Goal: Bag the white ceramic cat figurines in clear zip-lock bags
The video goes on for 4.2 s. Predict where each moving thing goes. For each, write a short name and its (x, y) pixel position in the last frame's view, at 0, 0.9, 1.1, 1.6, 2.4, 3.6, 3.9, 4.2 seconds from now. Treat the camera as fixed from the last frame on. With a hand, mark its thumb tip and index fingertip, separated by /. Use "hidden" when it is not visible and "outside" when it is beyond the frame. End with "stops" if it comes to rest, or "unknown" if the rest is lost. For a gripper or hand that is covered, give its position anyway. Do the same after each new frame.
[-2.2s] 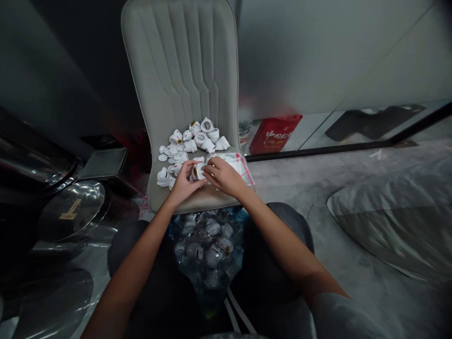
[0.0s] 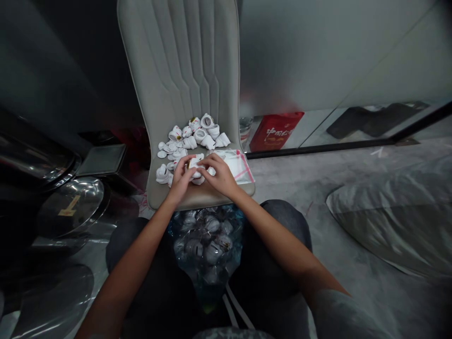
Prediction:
white ceramic cat figurine: (196, 168) (197, 168) (197, 169) (192, 190) (190, 187) (190, 187) (190, 187) hidden
white ceramic cat figurine: (172, 167) (172, 167) (172, 167) (172, 167) (164, 165) (140, 151) (142, 149) (189, 167)
small white round plug: hidden hidden hidden hidden hidden hidden (186, 146) (198, 149)
left hand: (195, 169)/(196, 157) (203, 174)/(199, 156) (203, 174)/(199, 158) (194, 196)/(199, 181) (178, 164)/(179, 161) (156, 159)/(148, 141) (161, 157)/(145, 136) (199, 171)/(194, 151)
right hand: (198, 168)/(197, 167) (201, 164)/(199, 167) (201, 164)/(198, 168) (207, 163)/(206, 164) (184, 155)/(183, 149) unknown

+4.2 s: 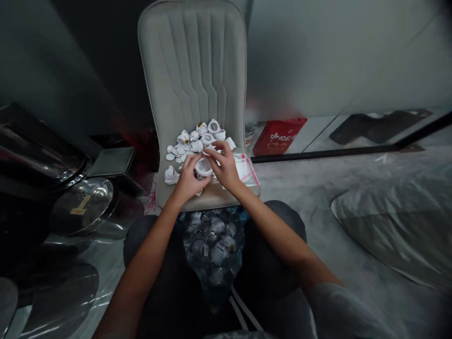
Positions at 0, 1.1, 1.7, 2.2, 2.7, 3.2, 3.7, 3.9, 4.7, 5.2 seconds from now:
white ceramic cat figurine: (203, 168) (205, 169) (205, 166) (204, 166) (203, 167) (200, 168) (200, 169) (202, 168) (200, 153) (174, 162)
small white round plug: (208, 152) (207, 163) (205, 166) (204, 166) (202, 167) (199, 167) hidden hidden hidden hidden
left hand: (207, 173)/(204, 154) (206, 176)/(204, 157) (206, 173)/(203, 152) (204, 173)/(203, 153) (204, 174)/(202, 154) (203, 172)/(198, 156) (203, 173)/(199, 156) (203, 174)/(202, 157) (201, 152)/(193, 142) (176, 161)/(173, 156)
right hand: (207, 154)/(200, 149) (206, 163)/(205, 162) (205, 168)/(204, 168) (202, 168)/(202, 167) (200, 169)/(201, 169) (199, 169)/(199, 166) (200, 169)/(199, 168) (201, 169)/(200, 168) (211, 153)/(211, 155) (213, 147)/(210, 139)

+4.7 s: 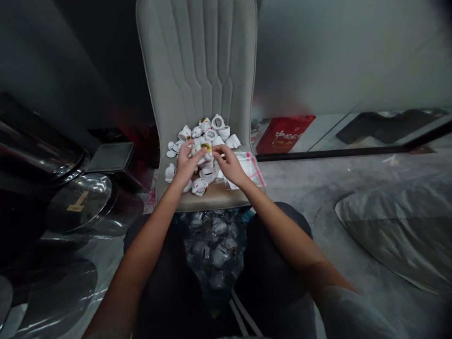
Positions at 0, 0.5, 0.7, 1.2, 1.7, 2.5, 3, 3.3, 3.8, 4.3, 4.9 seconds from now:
white ceramic cat figurine: (203, 151) (174, 160) (178, 162) (178, 162) (178, 162) hidden hidden hidden hidden hidden hidden
white ceramic cat figurine: (181, 146) (181, 146) (181, 146) (179, 149) (169, 138) (176, 141) (186, 143) (187, 145) (197, 154) (206, 161) (207, 162)
small white round plug: hidden hidden hidden hidden hidden hidden hidden hidden (215, 146) (209, 158) (210, 160)
left hand: (204, 149)/(195, 139) (177, 159)/(173, 153) (179, 156)/(178, 154) (184, 147)/(183, 142) (177, 145)/(166, 132) (183, 147)/(174, 132) (190, 148)/(185, 135) (192, 150)/(184, 137) (204, 159)/(198, 143) (211, 167)/(209, 150) (207, 165)/(211, 150)
right hand: (214, 151)/(213, 153) (216, 145)/(213, 135) (216, 150)/(212, 138) (212, 142)/(217, 137) (187, 137)/(183, 137) (201, 151)/(198, 152) (197, 159)/(193, 153) (201, 157)/(200, 154) (215, 152)/(215, 152) (213, 158)/(214, 159) (214, 161)/(215, 162)

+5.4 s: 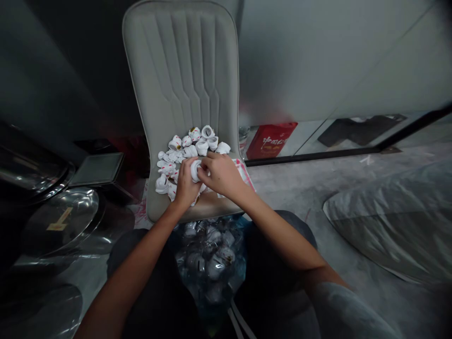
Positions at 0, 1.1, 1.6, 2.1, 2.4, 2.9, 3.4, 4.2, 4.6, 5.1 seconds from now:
white ceramic cat figurine: (197, 170) (196, 171) (185, 164) (200, 171) (205, 175) (187, 161) (193, 162) (187, 161) (193, 166) (195, 167)
left hand: (199, 173)/(198, 159) (204, 176)/(196, 159) (190, 169)/(194, 156) (191, 178)/(199, 156) (206, 183)/(204, 163) (188, 161)/(187, 156) (199, 169)/(190, 156) (188, 159)/(186, 158) (184, 158)/(194, 156) (186, 161)/(197, 162)
right hand: (199, 168)/(202, 170) (199, 169)/(200, 175) (200, 155)/(197, 161) unknown

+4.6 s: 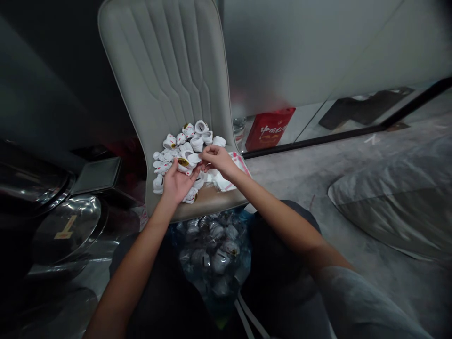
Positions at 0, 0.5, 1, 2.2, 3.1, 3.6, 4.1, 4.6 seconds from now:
white ceramic cat figurine: (187, 164) (189, 164) (190, 164) (189, 164) (180, 153) (183, 164) stops
white ceramic cat figurine: hidden hidden hidden hidden hidden (169, 154) (165, 147) (156, 157)
left hand: (177, 156)/(187, 154) (180, 160)/(191, 159) (179, 156)/(192, 161) (178, 156)/(190, 159) (184, 157)/(175, 145) (186, 166)/(186, 157) (172, 157)/(162, 143) (158, 167)/(154, 153)
right hand: (198, 157)/(202, 156) (195, 163)/(195, 165) (195, 159)/(196, 161) (191, 163)/(191, 160) (211, 143)/(208, 148) (200, 151)/(195, 143) (169, 145)/(164, 142) (177, 157)/(172, 155)

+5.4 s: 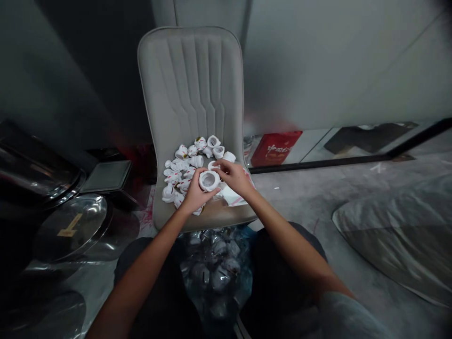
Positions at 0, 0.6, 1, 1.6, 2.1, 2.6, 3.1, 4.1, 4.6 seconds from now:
white ceramic cat figurine: (208, 181) (205, 175) stops
small white round plug: (213, 166) (207, 172) (204, 173) (204, 173) (204, 174) hidden hidden hidden hidden
left hand: (218, 189)/(208, 173) (211, 183)/(203, 163) (206, 182)/(201, 163) (206, 183)/(203, 164) (206, 183)/(202, 164) (204, 184)/(206, 165) (207, 183)/(204, 165) (205, 183)/(203, 166) (202, 180)/(207, 167)
right hand: (212, 170)/(210, 168) (206, 170)/(206, 171) (204, 173)/(203, 172) (205, 174)/(204, 173) (204, 175)/(204, 174) (205, 177)/(204, 178) (207, 174)/(203, 174) (206, 174)/(203, 176) (204, 171)/(202, 177)

